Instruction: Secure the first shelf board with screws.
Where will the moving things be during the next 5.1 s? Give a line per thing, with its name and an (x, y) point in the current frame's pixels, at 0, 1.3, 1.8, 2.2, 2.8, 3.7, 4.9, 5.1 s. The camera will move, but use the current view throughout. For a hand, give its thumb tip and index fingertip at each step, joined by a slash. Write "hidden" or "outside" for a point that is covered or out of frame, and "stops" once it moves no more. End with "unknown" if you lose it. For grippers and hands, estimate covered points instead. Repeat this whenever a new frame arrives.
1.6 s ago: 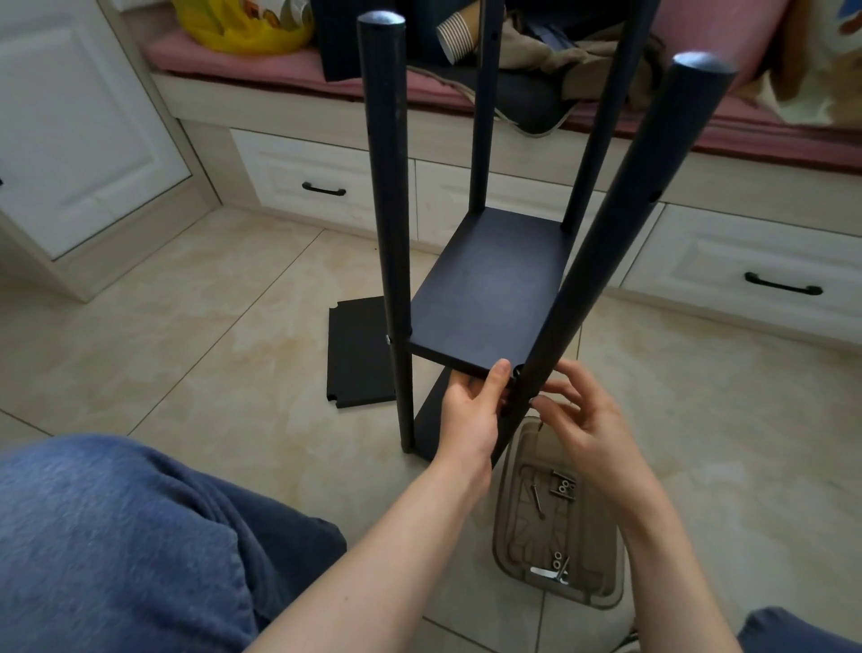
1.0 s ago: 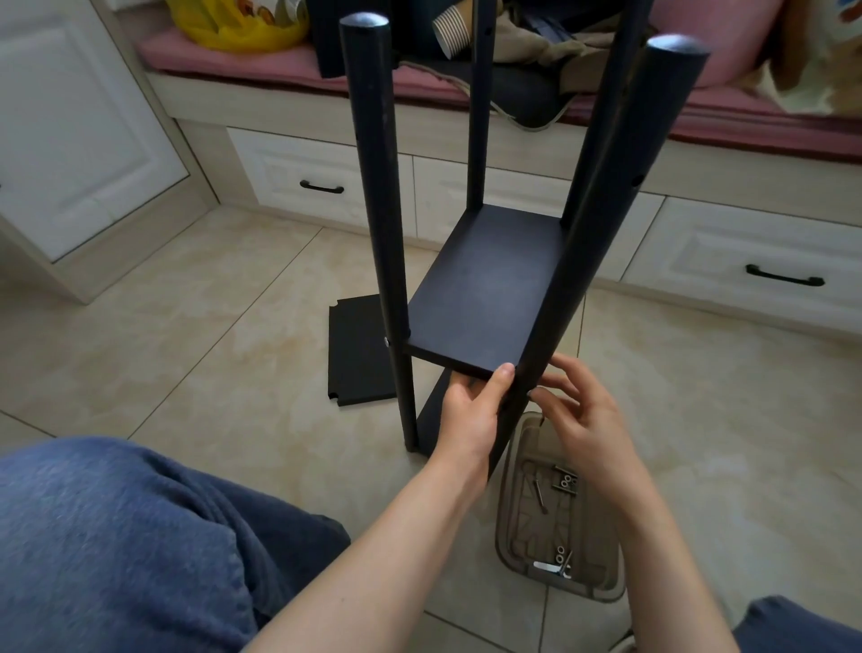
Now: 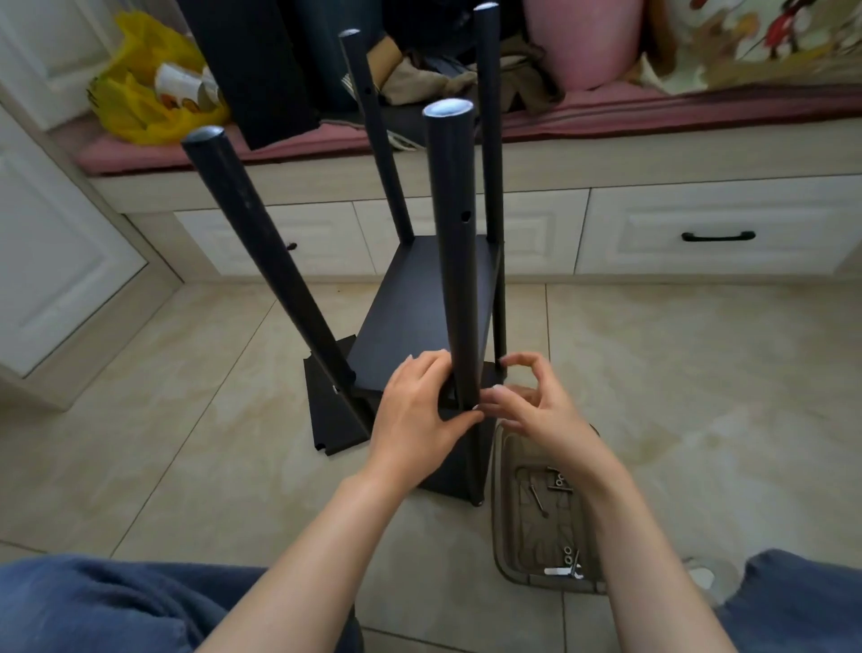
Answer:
black four-post shelf rack: (424, 310) (446, 310) (449, 307) (452, 308) (444, 311) (375, 307) (300, 421) (306, 424)
translucent brown plastic bin: (550, 509) (550, 509) (550, 509) (569, 510) (572, 488) stops
small silver nut: hidden hidden hidden hidden hidden (444, 385) (377, 466) hidden
left hand: (482, 408)/(468, 364) (482, 404)/(471, 366) (487, 402)/(475, 364) (489, 402)/(477, 366) (492, 397)/(474, 368) (425, 365)/(419, 344) (326, 491)/(327, 490) (328, 491)/(332, 491)
right hand: (491, 382)/(490, 362) (543, 511)/(543, 508) (568, 485)/(565, 482) (561, 482)/(561, 491) (541, 461)/(541, 457) (451, 374)/(436, 394) (367, 444)/(369, 462) (370, 447)/(372, 463)

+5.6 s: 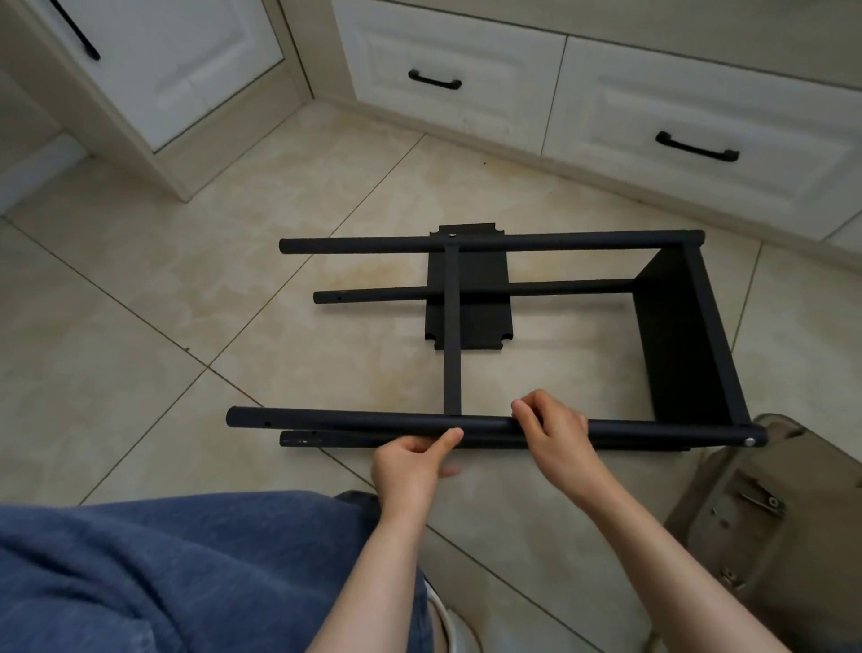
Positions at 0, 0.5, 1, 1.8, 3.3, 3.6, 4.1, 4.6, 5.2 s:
left hand: (458, 429)/(450, 445) (465, 427)/(426, 337) (464, 437)/(470, 364) (462, 440)/(463, 384) stops
right hand: (518, 398)/(517, 419) (518, 401)/(519, 417) (501, 392)/(518, 420) (455, 406)/(472, 418) (456, 416)/(450, 419) (456, 415)/(453, 419) (456, 416)/(456, 423) (457, 416)/(457, 424) (455, 419)/(451, 427)

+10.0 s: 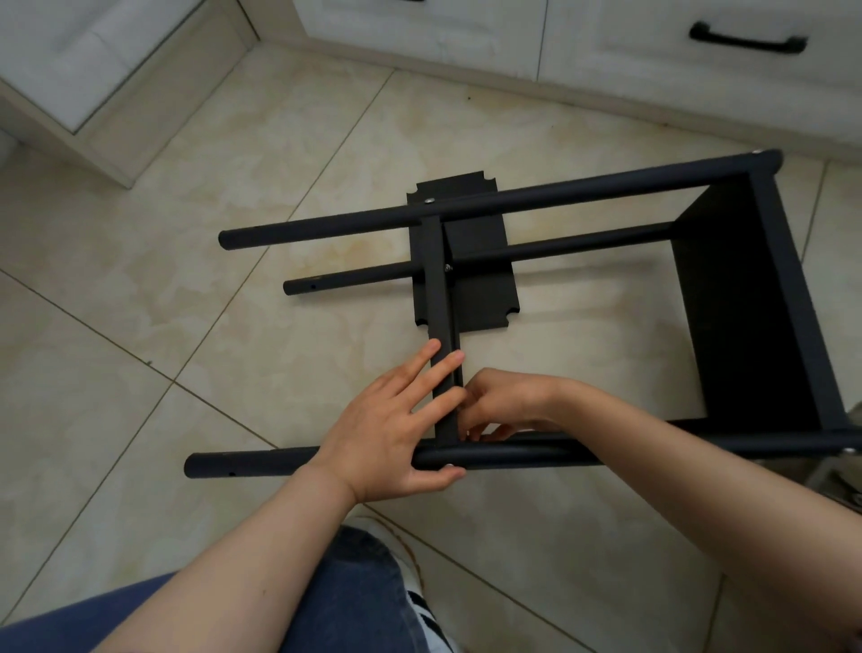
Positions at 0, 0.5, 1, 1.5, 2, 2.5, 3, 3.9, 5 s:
black four-post shelf rack: (442, 327) (446, 323) (452, 314) (467, 306) (483, 242) (468, 132) (500, 140) (573, 180) (728, 179)
left hand: (465, 465)/(463, 389) (459, 458)/(430, 396) (366, 448)/(363, 444) (373, 400)/(356, 378) (384, 181)/(373, 174) outside unknown
right hand: (453, 432)/(448, 438) (465, 446)/(459, 433) (487, 467)/(462, 439) (535, 413)/(496, 393) (624, 264)/(568, 233) (580, 331)/(582, 253) (578, 393)/(613, 318) outside unknown

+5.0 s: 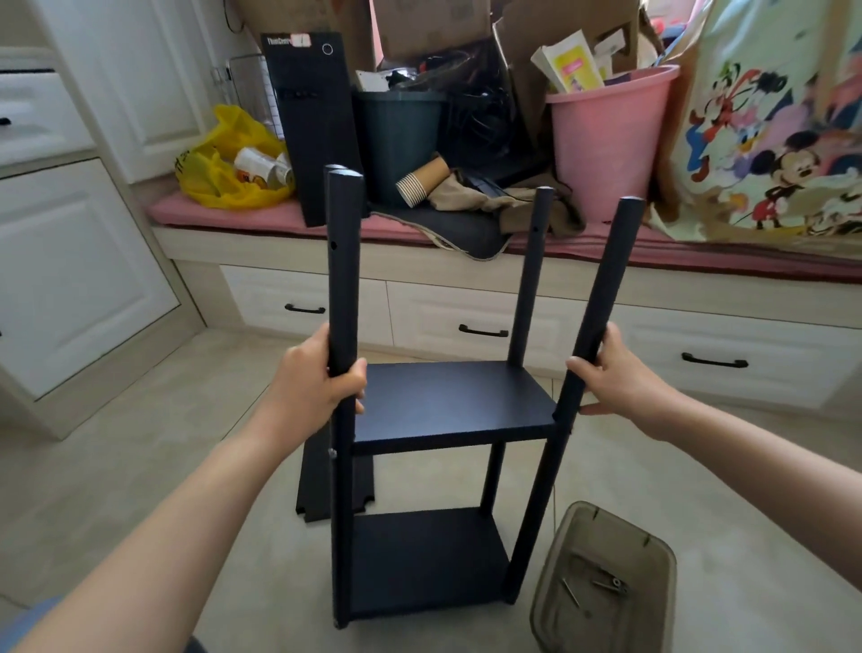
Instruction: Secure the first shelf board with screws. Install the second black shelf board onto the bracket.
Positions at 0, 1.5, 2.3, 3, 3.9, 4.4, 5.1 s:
black four-post shelf rack: (451, 401) (510, 410) (496, 400) (520, 400) stops
black notched shelf board: (321, 471) (321, 471) (321, 471) (321, 471) (321, 471) (283, 438) (251, 437)
left hand: (355, 366)/(346, 362) (416, 381)/(406, 375) (392, 390)/(388, 375) (310, 417)/(313, 406) (277, 553)/(285, 529) (317, 503)/(302, 490) (277, 491)/(283, 485)
right hand: (569, 355)/(576, 334) (639, 424)/(657, 407) (628, 421)/(637, 402) (496, 498)/(502, 485) (345, 513)/(360, 498) (351, 504)/(361, 501) (327, 489)/(334, 490)

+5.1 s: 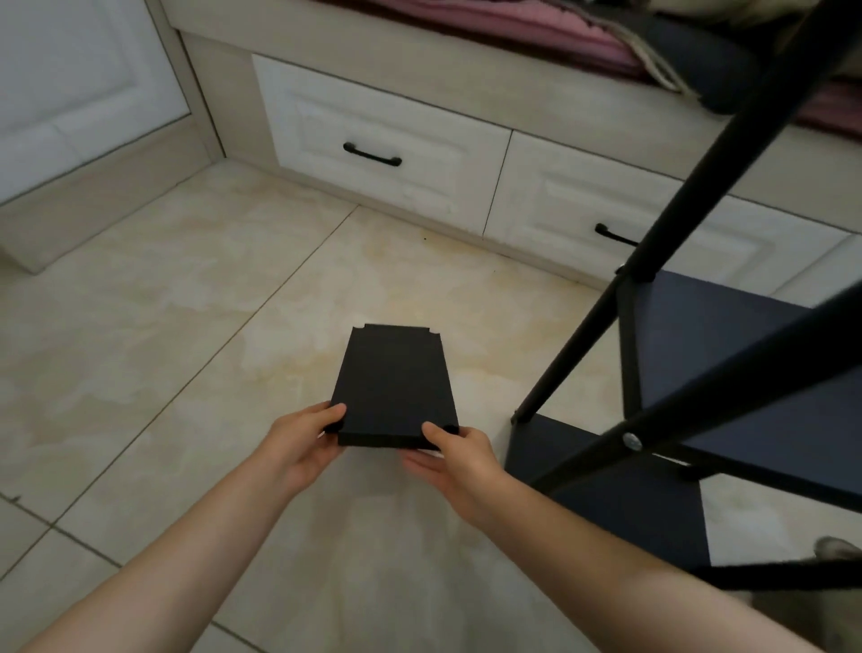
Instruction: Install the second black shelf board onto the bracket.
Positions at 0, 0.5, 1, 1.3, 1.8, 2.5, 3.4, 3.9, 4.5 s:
black notched shelf board: (393, 385) (364, 370) (556, 348) outside hidden hidden outside outside outside
left hand: (345, 416)/(351, 407) (285, 435)/(302, 428) unknown
right hand: (421, 430)/(424, 428) (447, 453)/(461, 410) unknown

